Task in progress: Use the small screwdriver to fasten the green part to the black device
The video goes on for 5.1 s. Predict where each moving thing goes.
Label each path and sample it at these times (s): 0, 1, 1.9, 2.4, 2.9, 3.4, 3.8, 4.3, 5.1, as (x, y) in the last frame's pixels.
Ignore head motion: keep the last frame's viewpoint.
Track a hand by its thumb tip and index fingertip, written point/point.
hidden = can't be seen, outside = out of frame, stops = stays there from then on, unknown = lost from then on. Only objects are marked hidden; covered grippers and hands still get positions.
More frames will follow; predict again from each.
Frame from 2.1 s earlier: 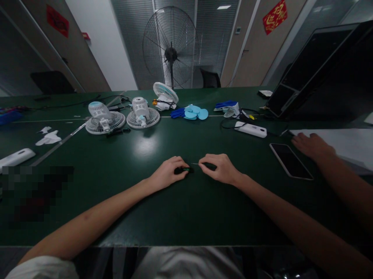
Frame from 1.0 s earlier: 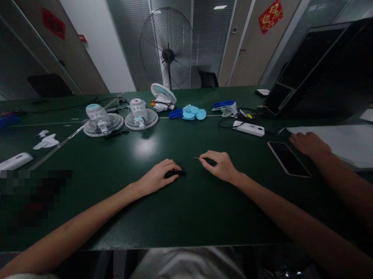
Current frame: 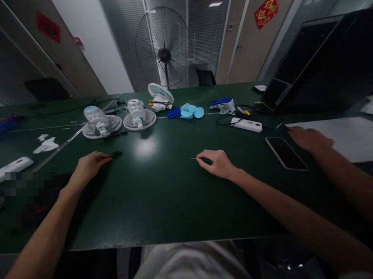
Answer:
small black device: (115, 155) (116, 153) (117, 154) (116, 154) (118, 154) (121, 153) (120, 151) (179, 166) (183, 167)
left hand: (112, 160)/(110, 158) (117, 154)/(116, 150) stops
right hand: (199, 162)/(196, 160) (199, 163)/(195, 160) (198, 164)/(195, 161) (198, 164)/(195, 161) (198, 164)/(195, 161) (198, 164)/(195, 162) (198, 164)/(195, 162) (199, 163)/(196, 161) (201, 168)/(199, 167)

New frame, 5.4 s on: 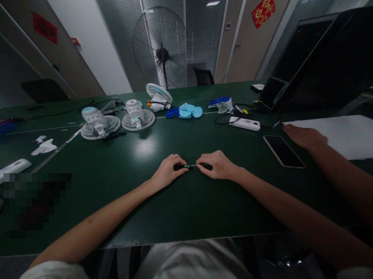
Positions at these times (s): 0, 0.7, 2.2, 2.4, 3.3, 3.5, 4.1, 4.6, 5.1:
small black-handled screwdriver: (203, 165) (205, 163) (206, 153) stops
small black device: (182, 167) (182, 167) (159, 162) (166, 172) (125, 147) (125, 146) (124, 147) (128, 147) (129, 148)
tiny green part: (186, 166) hidden (176, 170) hidden hidden hidden hidden hidden hidden
left hand: (188, 170)/(188, 167) (188, 170)/(189, 167) (163, 165)/(164, 161) (169, 176)/(174, 170) (127, 150)/(127, 145) (123, 150)/(125, 144) (121, 148)/(120, 148) (126, 144)/(126, 142) (131, 146)/(131, 142)
right hand: (199, 167)/(197, 167) (199, 165)/(197, 165) (203, 154)/(201, 151) stops

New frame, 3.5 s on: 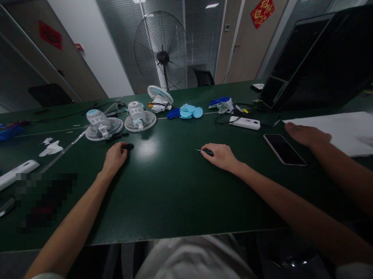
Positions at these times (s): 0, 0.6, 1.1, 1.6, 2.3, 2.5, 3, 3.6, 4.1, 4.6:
small black-handled screwdriver: (206, 152) (207, 152) (206, 152) (206, 152) (206, 152) (206, 152) (206, 151) (204, 163) (201, 165) (203, 161)
small black device: (128, 146) (127, 147) (131, 147) (132, 148) (132, 147) (132, 148) (139, 151) (183, 165) stops
left hand: (126, 150)/(128, 145) (124, 148)/(123, 148) (129, 144)/(129, 142) (134, 146)/(133, 143) (133, 146)/(132, 143) (133, 146)/(132, 143) (142, 148)/(140, 146) (187, 167)/(190, 164) (185, 168)/(186, 166) (186, 169)/(187, 166)
right hand: (203, 153)/(202, 150) (203, 154)/(201, 150) (203, 154)/(201, 150) (203, 153)/(202, 150) (203, 154)/(201, 150) (203, 154)/(202, 150) (203, 153)/(202, 150) (199, 165)/(196, 164) (197, 167)/(194, 166) (198, 162)/(195, 160)

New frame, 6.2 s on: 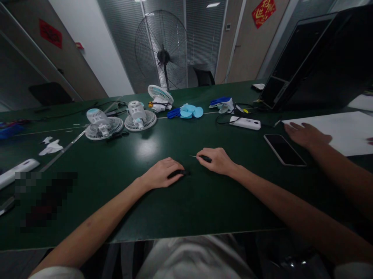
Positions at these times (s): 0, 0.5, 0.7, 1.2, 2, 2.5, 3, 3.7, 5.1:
small black device: (177, 173) (126, 155) (125, 153) (125, 152) (126, 152) (127, 152) (127, 152) (126, 154) (125, 150)
left hand: (180, 176)/(185, 171) (130, 158)/(131, 153) (128, 156)/(128, 152) (122, 154)/(122, 153) (125, 151)/(124, 146) (126, 153)/(129, 149) (128, 153)/(128, 149) (127, 153)/(126, 151) (129, 152)/(128, 148)

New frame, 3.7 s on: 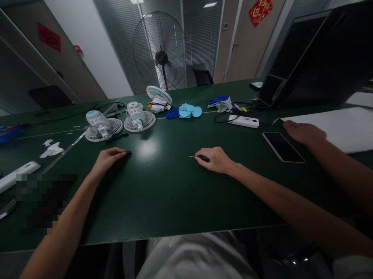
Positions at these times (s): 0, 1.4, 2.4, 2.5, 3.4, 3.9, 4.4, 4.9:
small black device: (126, 154) (125, 151) (174, 161) (182, 163) (183, 163) (183, 162) (182, 162) (178, 157)
tiny green part: hidden hidden (180, 161) (187, 162) (188, 162) (187, 161) (184, 164) (181, 166)
left hand: (127, 154)/(126, 152) (129, 152)/(128, 149) (178, 164)/(179, 162) (187, 166)/(188, 164) (187, 166)/(189, 164) (187, 165)/(189, 162) (187, 165)/(188, 163) (181, 160)/(183, 156)

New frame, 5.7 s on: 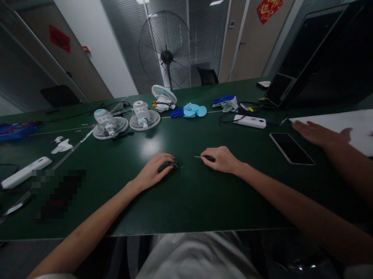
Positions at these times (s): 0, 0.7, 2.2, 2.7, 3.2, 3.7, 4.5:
small black device: (169, 165) (141, 149) (139, 148) (139, 148) (140, 150) (140, 149) (138, 147)
left hand: (172, 169)/(176, 164) (145, 151)/(145, 147) (131, 143)/(129, 146) (131, 141)/(129, 143) (142, 147)/(140, 144) stops

